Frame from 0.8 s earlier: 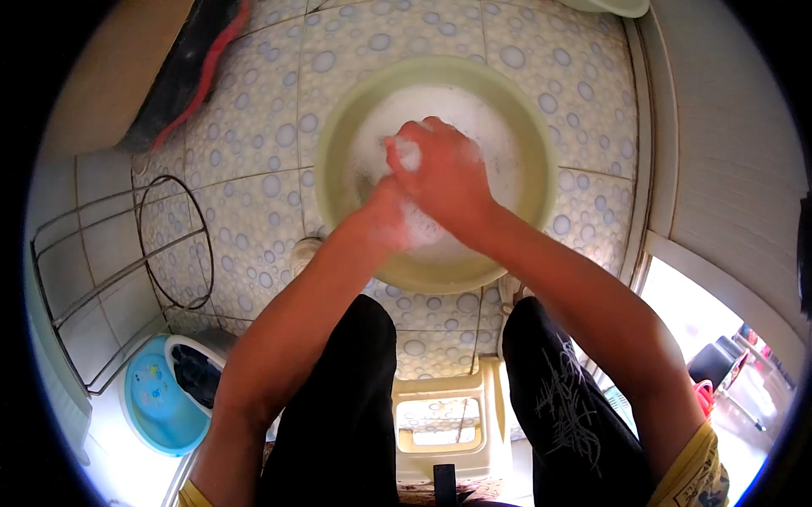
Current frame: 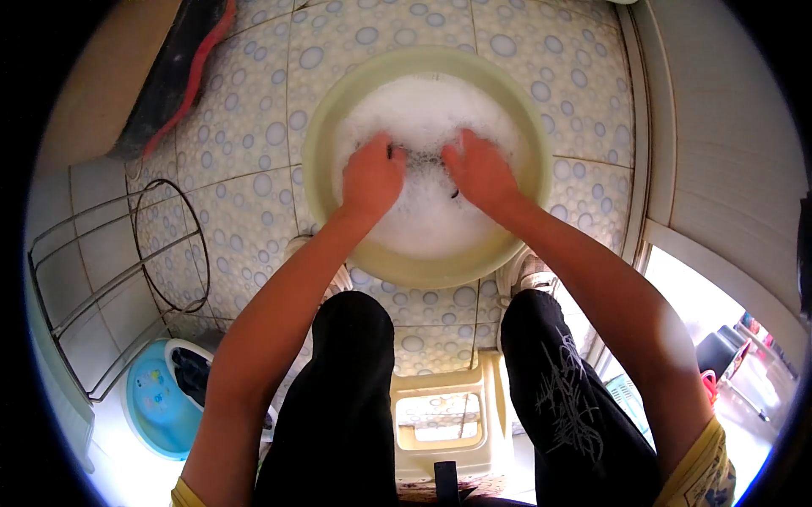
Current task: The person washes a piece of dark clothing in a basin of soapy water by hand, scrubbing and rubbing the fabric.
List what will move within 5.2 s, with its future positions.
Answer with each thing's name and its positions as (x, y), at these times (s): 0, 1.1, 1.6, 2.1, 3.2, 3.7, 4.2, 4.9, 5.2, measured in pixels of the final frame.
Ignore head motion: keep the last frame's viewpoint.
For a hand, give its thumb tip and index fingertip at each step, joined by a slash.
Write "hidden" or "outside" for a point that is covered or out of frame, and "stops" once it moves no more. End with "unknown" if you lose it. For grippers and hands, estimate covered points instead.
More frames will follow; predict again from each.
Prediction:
small dark wet garment: (421, 158) (428, 153) (414, 174) (399, 177) (429, 177) (392, 151) (421, 149) (433, 149) (421, 161)
left hand: (400, 154)/(392, 144) (412, 150)/(410, 162) (388, 151)/(406, 155) (409, 161)/(419, 181) (419, 164)/(431, 174) (426, 140)/(442, 154) (392, 153)/(379, 130) (391, 200)/(383, 164) (391, 176)/(382, 150)
right hand: (444, 146)/(459, 142) (436, 115)/(452, 119) (426, 160)/(431, 147) (375, 177)/(394, 165) (426, 185)/(430, 167) (371, 152)/(388, 144) (437, 125)/(457, 118) (470, 142)/(474, 110) (457, 166)/(457, 139)

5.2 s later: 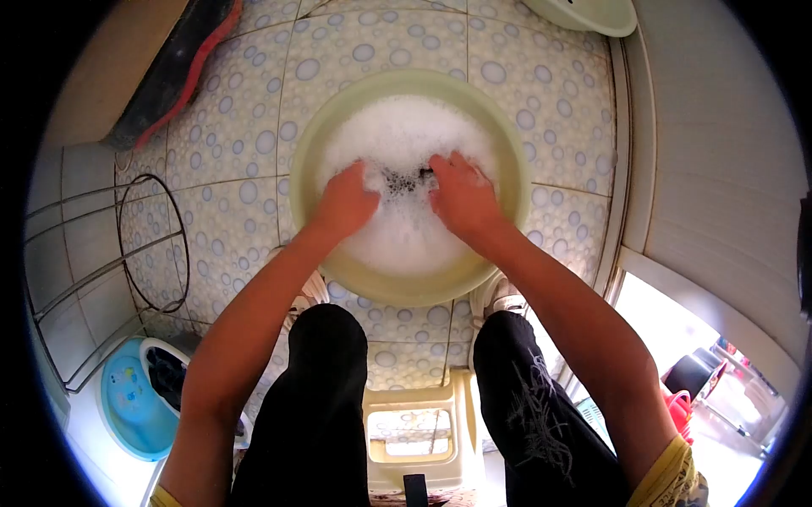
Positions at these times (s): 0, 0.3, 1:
small dark wet garment: (405, 181) (373, 192) (392, 196)
left hand: (375, 194)/(368, 168) (368, 171)/(388, 163) (382, 182)/(389, 213)
right hand: (438, 189)/(441, 163) (390, 218)/(393, 188) (388, 145)/(415, 155)

